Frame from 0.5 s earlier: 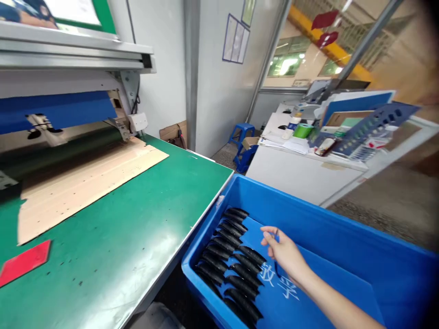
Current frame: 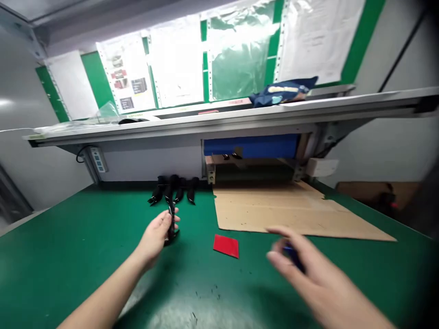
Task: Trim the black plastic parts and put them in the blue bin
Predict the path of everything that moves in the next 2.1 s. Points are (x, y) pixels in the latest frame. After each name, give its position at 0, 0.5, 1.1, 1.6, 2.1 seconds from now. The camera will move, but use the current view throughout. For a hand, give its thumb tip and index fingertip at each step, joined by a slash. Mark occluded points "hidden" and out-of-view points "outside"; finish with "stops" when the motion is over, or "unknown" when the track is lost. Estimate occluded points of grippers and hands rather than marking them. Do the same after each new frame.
curved black plastic part: (171, 222) (187, 240) (189, 245) (188, 246) (163, 217)
blue-handled trimming tool: (293, 255) (219, 243) (226, 247) (222, 250) (218, 253)
left hand: (171, 214)/(178, 211) (181, 239)/(184, 226) (183, 245)/(186, 232) (184, 246)/(187, 233) (169, 222)/(170, 222)
right hand: (252, 250)/(249, 226) (203, 256)/(204, 239) (203, 249)/(218, 262) (203, 256)/(216, 268) (207, 251)/(209, 253)

